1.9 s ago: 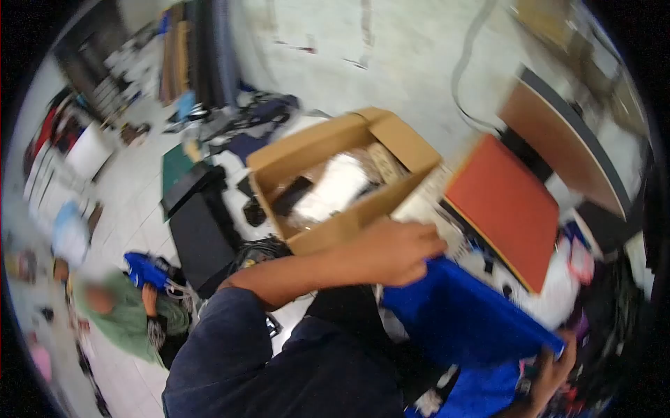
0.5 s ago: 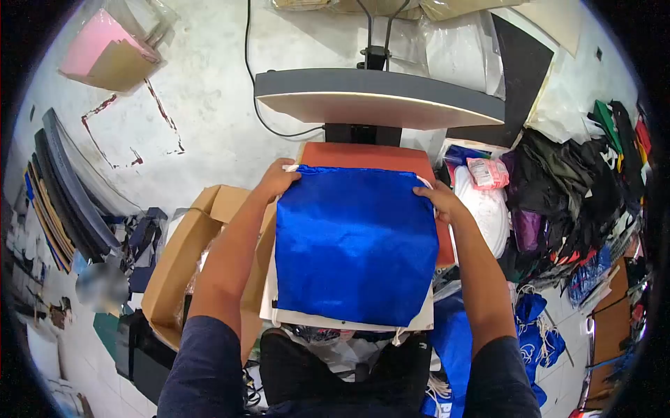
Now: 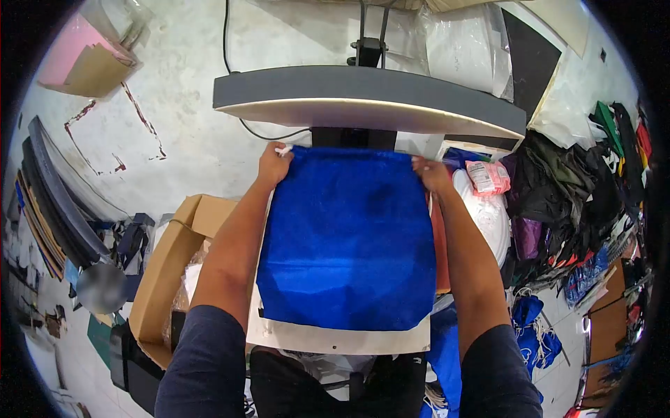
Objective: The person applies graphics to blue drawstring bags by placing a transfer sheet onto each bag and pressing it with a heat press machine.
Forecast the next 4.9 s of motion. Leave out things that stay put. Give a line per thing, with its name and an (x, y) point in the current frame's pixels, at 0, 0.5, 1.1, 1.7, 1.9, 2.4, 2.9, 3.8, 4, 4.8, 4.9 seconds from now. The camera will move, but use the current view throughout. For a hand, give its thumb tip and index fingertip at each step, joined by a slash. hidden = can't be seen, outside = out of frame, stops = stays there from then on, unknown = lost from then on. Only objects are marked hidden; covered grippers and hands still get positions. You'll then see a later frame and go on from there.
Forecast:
blue drawstring bag: (347, 238) (348, 231) (350, 234) (354, 231) (354, 231) (359, 232) (361, 229) (360, 229) (357, 229) (353, 221) (353, 222)
left hand: (291, 154)/(283, 147) (296, 143)/(290, 142) (293, 144)/(291, 146) (280, 166)/(277, 172) (270, 212)/(266, 221) (272, 281)/(265, 274) (280, 285)/(274, 278) (305, 145)/(301, 149) (303, 144)/(297, 149) (319, 189)/(295, 168) (316, 185)/(293, 168)
right hand: (416, 166)/(413, 161) (406, 155)/(408, 153) (419, 158)/(420, 158) (451, 203)/(454, 209) (448, 280)/(447, 284) (425, 310)/(420, 307) (449, 310)/(455, 300) (450, 289)/(462, 281) (444, 293)/(448, 290) (395, 176)/(407, 161) (406, 169)/(422, 158)

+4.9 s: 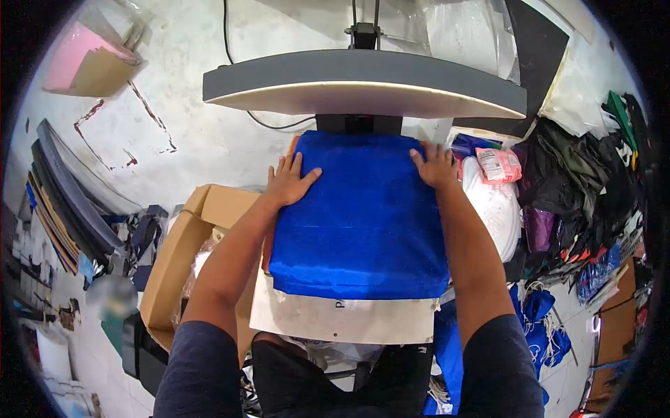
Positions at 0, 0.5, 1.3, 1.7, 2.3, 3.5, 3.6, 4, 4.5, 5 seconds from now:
left hand: (318, 172)/(296, 155) (291, 164)/(282, 164) (296, 187)/(285, 190) (285, 218)/(270, 204) (275, 294)/(284, 275) (223, 294)/(207, 289) (224, 294)/(208, 288) (216, 294)/(205, 288) (204, 296)/(201, 294) (191, 293)/(189, 291)
right hand: (410, 155)/(427, 144) (420, 169)/(433, 170) (424, 188)/(441, 180) (436, 248)/(447, 233) (447, 300)/(442, 281) (382, 387)/(384, 379) (383, 388)/(387, 379) (307, 395)/(318, 394) outside outside

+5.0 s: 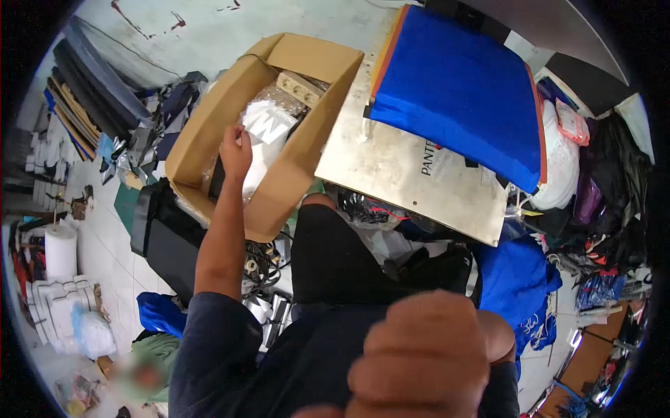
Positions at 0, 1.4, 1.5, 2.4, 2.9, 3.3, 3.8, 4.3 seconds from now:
large PNM logo transfer sheet: (267, 125) (486, 73) (482, 71) (478, 75) (478, 75) (487, 69) (482, 68) (480, 68)
left hand: (245, 131)/(242, 129) (465, 119)/(447, 81) (465, 121)/(447, 82) (403, 32)/(390, 29) (403, 38)/(391, 28) (446, 70)/(444, 57) (445, 71)/(439, 55) (445, 72)/(439, 55)
right hand: (298, 405)/(376, 401) (523, 86)/(524, 95) (519, 80)/(519, 90) (530, 101)/(539, 110) (531, 102)/(541, 103) (518, 113)/(524, 103) (518, 113)/(523, 101) (520, 113)/(527, 104)

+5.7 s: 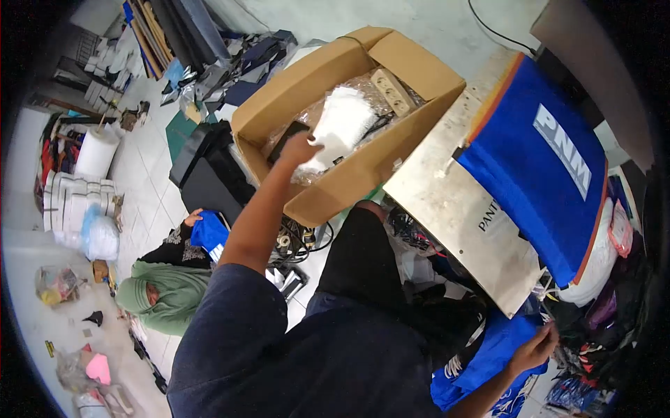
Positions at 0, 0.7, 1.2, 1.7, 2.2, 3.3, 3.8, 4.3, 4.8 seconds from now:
small logo transfer sheet: hidden (318, 141) (454, 172) (563, 223) (542, 204) (547, 210) stops
left hand: (322, 148)/(312, 139) (320, 143)/(317, 139) (465, 163)/(470, 155) (543, 224)/(549, 203) (533, 222)/(543, 201) (532, 222)/(542, 205) (531, 220)/(543, 204) (540, 134)/(541, 120) (536, 134)/(538, 122)
right hand: (546, 330)/(549, 325) (502, 323)/(503, 321) (509, 244)/(522, 229) (579, 251)/(576, 247) (563, 222)/(567, 216) (556, 254)/(565, 243) (557, 254)/(567, 243) (588, 213)/(593, 204) (587, 211)/(591, 202)

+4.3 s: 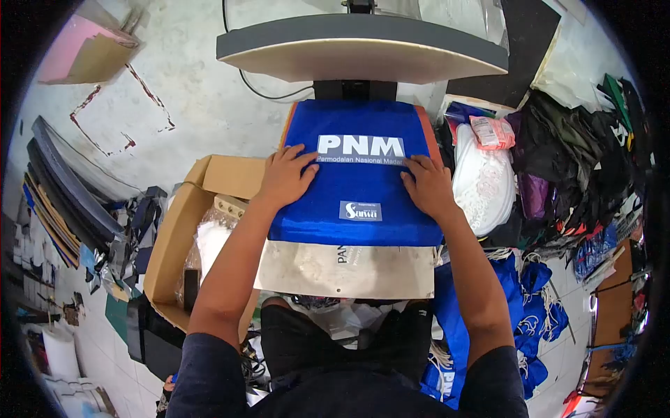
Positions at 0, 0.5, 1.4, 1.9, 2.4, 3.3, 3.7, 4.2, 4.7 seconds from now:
heat press lid with handle: (362, 48) (362, 48) (362, 48) (362, 48) (407, 46) (347, 156) (345, 164) (340, 152) (345, 155)
left hand: (314, 167)/(312, 154) (313, 170)/(313, 157) (313, 169)/(312, 157) (216, 224)/(216, 218) (280, 331)/(278, 327) (305, 306)/(304, 301) (453, 155)/(411, 153) (414, 211)/(404, 178) (294, 340)/(282, 326)
right hand: (406, 174)/(407, 163) (406, 174)/(406, 162) (406, 175)/(407, 163) (463, 106)/(474, 111) unknown

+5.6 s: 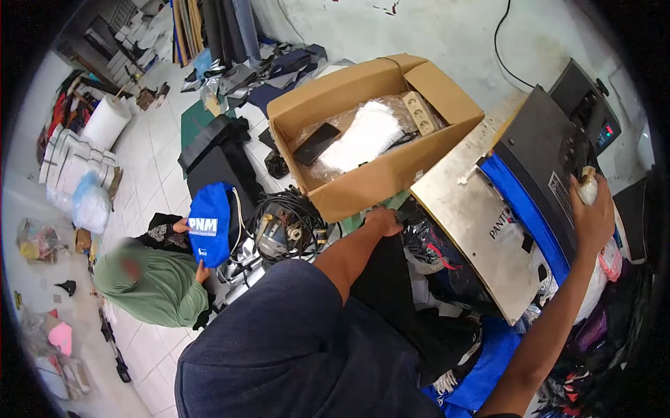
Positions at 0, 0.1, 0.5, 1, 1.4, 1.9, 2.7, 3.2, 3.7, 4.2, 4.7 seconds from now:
heat press lid with handle: (550, 167) (548, 166) (546, 165) (550, 166) (566, 175) (572, 177) (575, 178) (575, 178) (576, 172) (584, 141) (578, 120)
left hand: (401, 229)/(395, 214) (403, 233)/(396, 216) (393, 264)/(391, 231) (399, 246)/(397, 218) (398, 241)/(396, 217) unknown
right hand: (576, 178)/(594, 173) (576, 179)/(594, 176) (577, 179)/(596, 174) (574, 180)/(595, 175) (577, 187)/(595, 189) (578, 187)/(596, 185) (578, 187)/(596, 190) (578, 186)/(595, 188) (580, 190)/(598, 182) (593, 204)/(583, 192) (600, 195)/(586, 197)

